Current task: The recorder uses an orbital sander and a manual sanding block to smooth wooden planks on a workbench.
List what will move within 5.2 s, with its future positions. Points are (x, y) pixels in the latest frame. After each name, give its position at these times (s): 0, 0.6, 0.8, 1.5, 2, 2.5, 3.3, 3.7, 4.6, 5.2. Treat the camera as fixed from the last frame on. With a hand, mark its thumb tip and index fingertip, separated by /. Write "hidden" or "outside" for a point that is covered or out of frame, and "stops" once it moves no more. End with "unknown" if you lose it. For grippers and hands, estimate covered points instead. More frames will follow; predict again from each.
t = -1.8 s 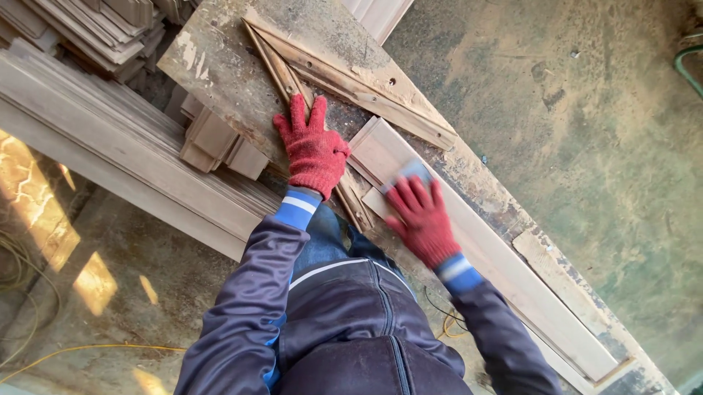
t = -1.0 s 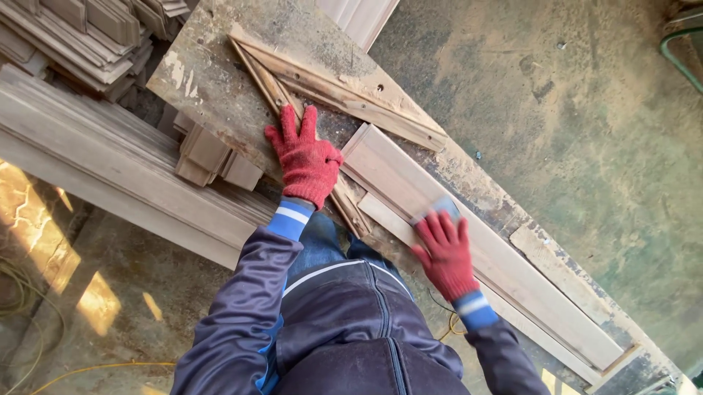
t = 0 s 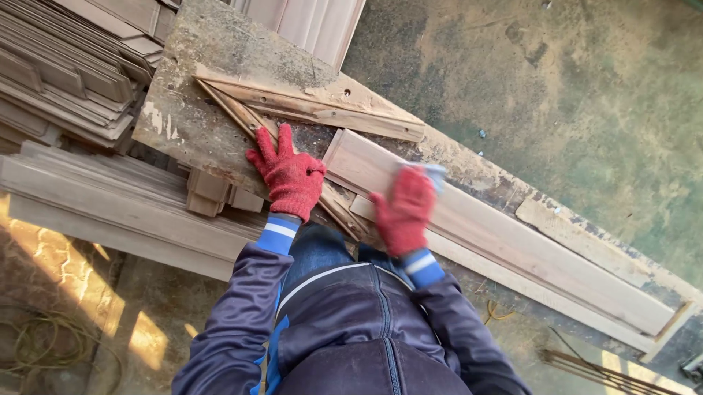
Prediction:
blue-grey sanding block: (426, 176) (449, 207) (357, 150) (370, 143) (447, 170) (404, 173) (450, 196) (466, 193) (397, 157) (455, 191)
left hand: (323, 169)/(319, 167) (323, 165)/(319, 163) (324, 168)/(318, 164) (325, 168)/(319, 166) (328, 170)/(320, 165) (328, 169)/(319, 165) (328, 175)/(318, 168) (320, 165)/(312, 161) (373, 201)/(329, 149) (376, 201)/(331, 148)
right hand: (366, 197)/(400, 170) (406, 231)/(422, 206) (333, 195)/(335, 169) (341, 189)/(343, 161) (397, 196)/(415, 172) (368, 217)/(381, 184) (412, 229)/(419, 204) (422, 234)/(432, 206) (378, 206)/(378, 182) (439, 205)/(448, 197)

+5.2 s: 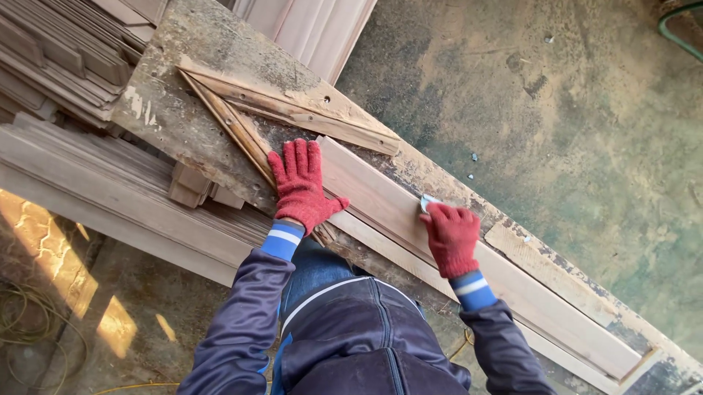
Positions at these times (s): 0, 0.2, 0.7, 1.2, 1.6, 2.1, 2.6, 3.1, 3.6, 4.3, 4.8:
blue-grey sanding block: (432, 205) (410, 190) (454, 214) (497, 239) (472, 252) (447, 251) (456, 253) (420, 214) (429, 219) (496, 258) (467, 246)
left hand: (349, 204)/(310, 146) (347, 202)/(310, 145) (342, 199)/(315, 148) (357, 202)/(324, 143) (403, 201)/(411, 175) (408, 203)/(417, 177) (409, 202)/(417, 176) (404, 196)/(411, 168) stops
right hand: (415, 218)/(425, 210) (392, 199)/(400, 194) (326, 152)/(338, 145) (477, 239)/(486, 237) (424, 257)/(449, 240) (412, 262)/(432, 241) (421, 261)/(445, 245) (384, 232)/(405, 211) (392, 229)/(414, 213) (453, 252)/(480, 246) (432, 252)/(445, 242)

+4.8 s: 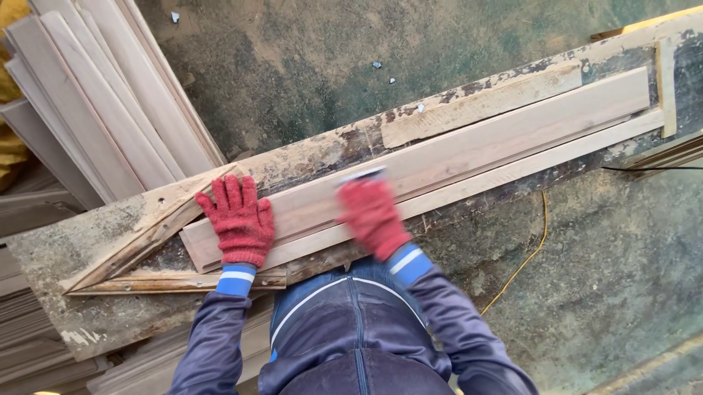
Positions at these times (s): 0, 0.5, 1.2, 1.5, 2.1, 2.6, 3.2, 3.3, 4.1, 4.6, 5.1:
blue-grey sanding block: (364, 178) (442, 154) (427, 147) (583, 105) (567, 117) (572, 111) (546, 121) (491, 140) (314, 201) (346, 171) (418, 146)
left hand: (267, 202)/(248, 178) (346, 159)/(321, 136) (349, 154)/(321, 137) (347, 154)/(318, 138) (347, 152)/(317, 137) (343, 152)/(315, 136) (311, 165)/(285, 142) (292, 173)/(264, 152) (275, 173)/(248, 153) (268, 175)/(243, 156) (261, 174)/(232, 157)
right hand: (341, 213)/(345, 194) (413, 193)/(425, 160) (402, 202)/(405, 160) (538, 132)/(550, 114) (512, 152)/(528, 121) (520, 139)/(532, 115) (496, 158)/(507, 127) (447, 182)/(457, 148) (309, 250)/(304, 216) (330, 211)/(331, 185) (385, 181)/(392, 154)

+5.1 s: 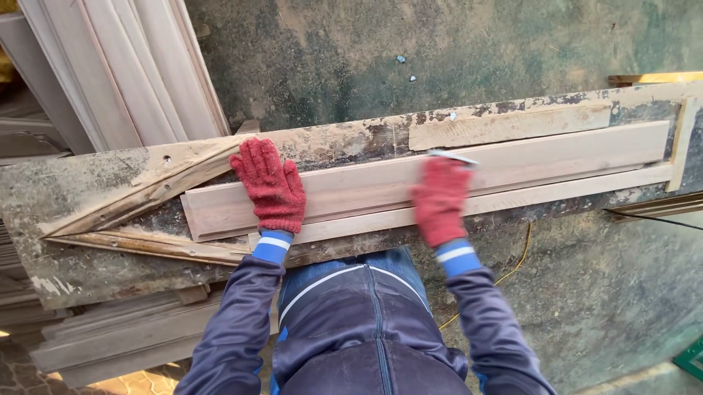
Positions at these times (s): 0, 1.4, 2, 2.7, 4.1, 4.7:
blue-grey sanding block: (451, 159) (519, 146) (532, 150) (565, 151) (608, 132) (577, 137)
left hand: (293, 161)/(269, 139) (416, 146)/(409, 118) (462, 138)/(441, 114) stops
right hand: (411, 188)/(422, 163) (487, 181)/(503, 151) (514, 185)/(525, 155) (545, 182)/(550, 155) (561, 159)/(587, 134) (541, 170)/(558, 143)

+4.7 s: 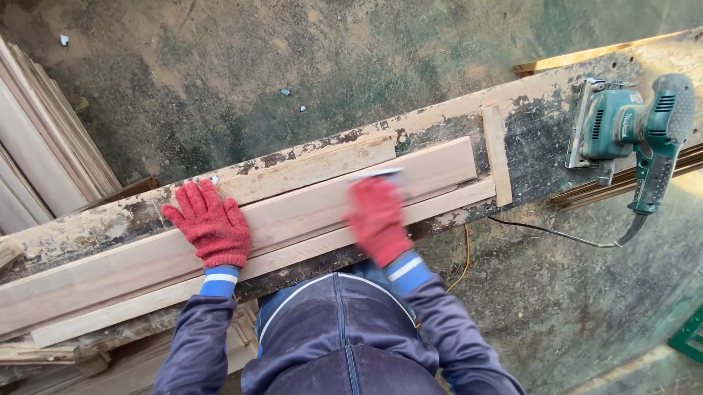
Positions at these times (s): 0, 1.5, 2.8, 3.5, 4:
blue-grey sanding block: (379, 177) (277, 231) (486, 143) (493, 131) (467, 147)
left hand: (234, 201)/(206, 182) (151, 265)/(107, 262) (376, 188)/(341, 171) (376, 187)/(343, 169) (367, 193)/(340, 172)
right hand: (347, 216)/(360, 185) (278, 273)/(266, 249) (461, 172)/(457, 156) (487, 137)/(492, 142) (464, 161)/(470, 160)

